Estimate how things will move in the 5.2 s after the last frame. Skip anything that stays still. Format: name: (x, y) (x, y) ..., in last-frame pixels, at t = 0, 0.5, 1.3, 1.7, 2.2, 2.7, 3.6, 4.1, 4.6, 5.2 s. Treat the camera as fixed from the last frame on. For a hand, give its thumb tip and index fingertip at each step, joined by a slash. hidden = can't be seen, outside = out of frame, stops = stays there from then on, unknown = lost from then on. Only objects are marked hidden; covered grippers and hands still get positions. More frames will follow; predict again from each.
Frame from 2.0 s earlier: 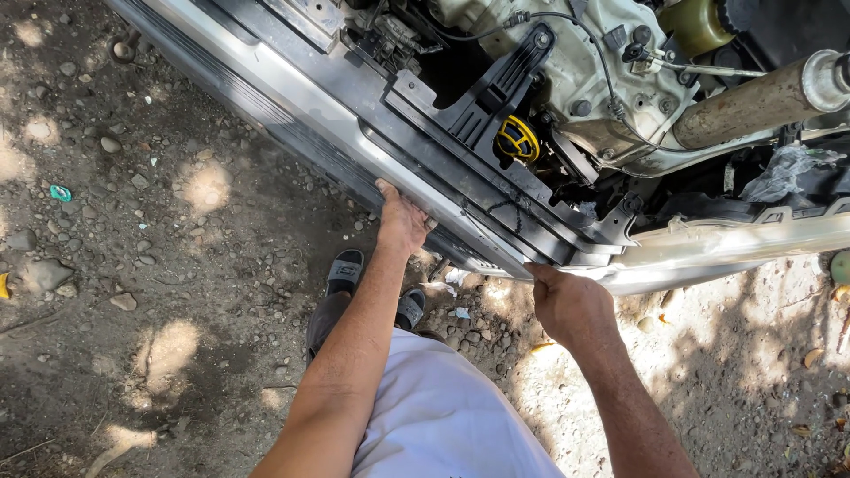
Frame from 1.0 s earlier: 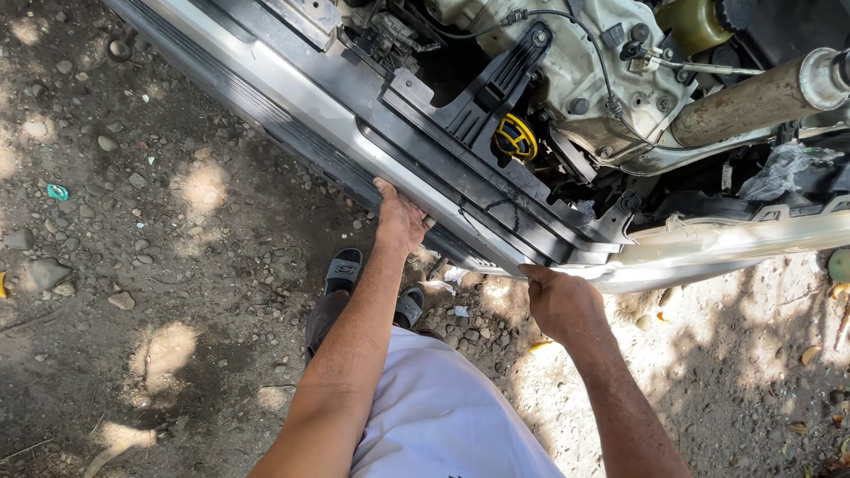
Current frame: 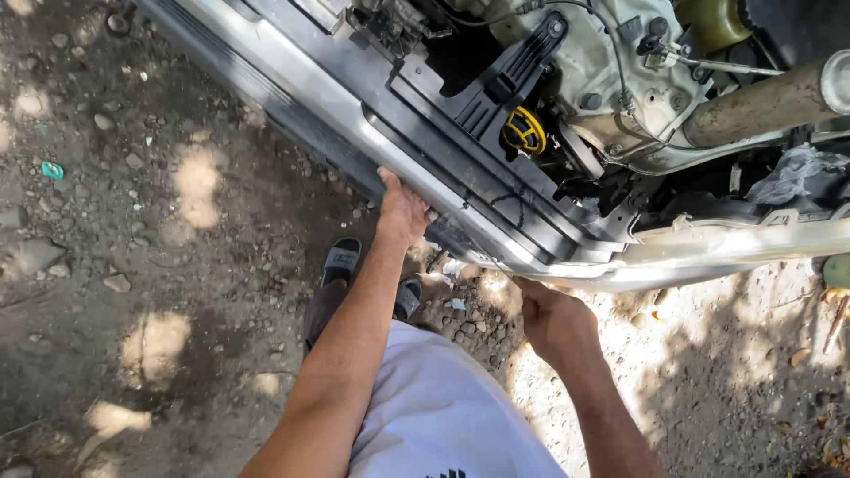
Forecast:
right hand: (523, 303)/(513, 283) (531, 291)/(523, 275) stops

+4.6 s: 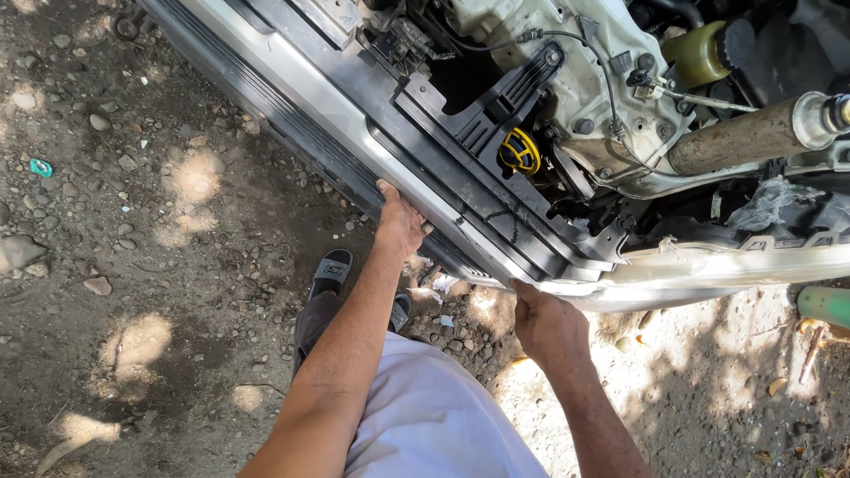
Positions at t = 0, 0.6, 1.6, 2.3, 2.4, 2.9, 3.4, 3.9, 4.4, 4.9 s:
thin metal rod: (490, 258) (491, 257) (496, 254) (491, 256) (490, 257) (488, 256) (489, 257) (495, 250) (495, 242) (495, 239)
right hand: (520, 298)/(514, 282) (522, 299)/(516, 283) (526, 291)/(521, 278) (524, 298)/(516, 289) (521, 299)/(513, 289) (517, 300)/(511, 287) (516, 298)/(512, 282) (526, 285)/(519, 271) (535, 270)/(527, 252) (543, 266)/(532, 248)

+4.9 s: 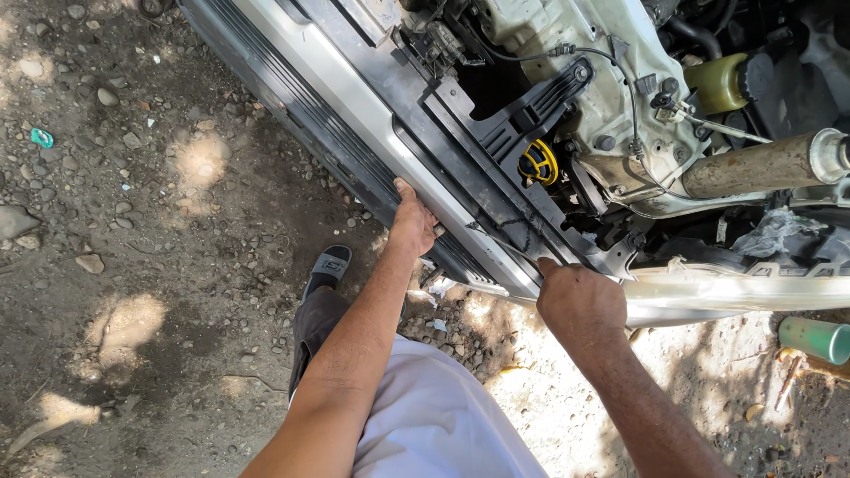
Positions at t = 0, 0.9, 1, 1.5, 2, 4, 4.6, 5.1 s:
thin metal rod: (511, 248) (515, 244) (515, 245) (681, 282) outside hidden outside outside
left hand: (399, 180)/(426, 192) (403, 177)/(432, 188) (402, 175)/(430, 185) (388, 164)/(427, 173) (386, 150)/(423, 158) (393, 163)/(423, 169) (397, 163)/(432, 169) (393, 163)/(430, 169)
right hand: (558, 278)/(547, 260) (557, 271)/(548, 256) (560, 279)/(552, 263) (838, 421)/(837, 403) outside unknown

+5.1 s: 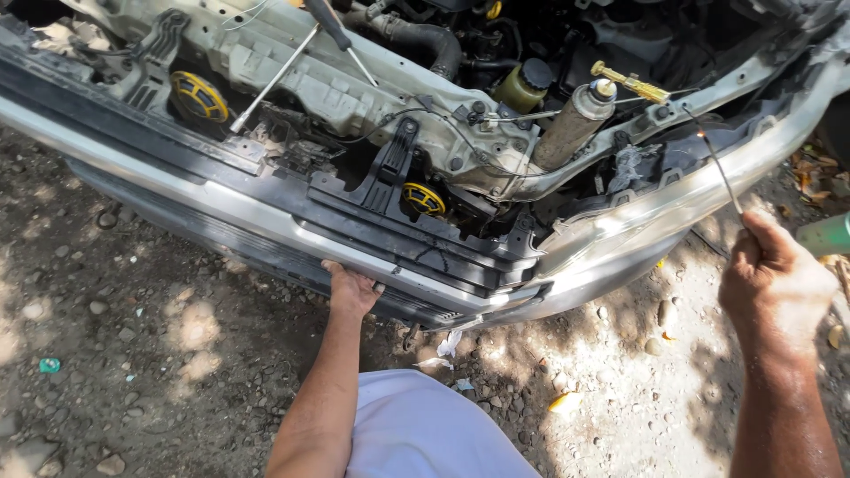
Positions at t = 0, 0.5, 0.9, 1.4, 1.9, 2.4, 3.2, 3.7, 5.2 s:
thin metal rod: (722, 175) (715, 175) (718, 170) (717, 164) (472, 277) (435, 272) (434, 271) (434, 271) (435, 279)
left hand: (324, 261)/(362, 252) (320, 261)/(355, 254) (321, 262)/(358, 253) (323, 262)/(360, 253) (325, 265)/(359, 259) (330, 267)/(367, 262) (332, 267)/(366, 265) stops
right hand: (752, 241)/(747, 233) (741, 238)/(736, 226) (742, 236)/(739, 221) (748, 230)/(740, 217) (514, 282)/(503, 274) (467, 271)/(464, 267) (465, 273)/(465, 269) (468, 272)/(468, 268) (470, 284)/(468, 280)

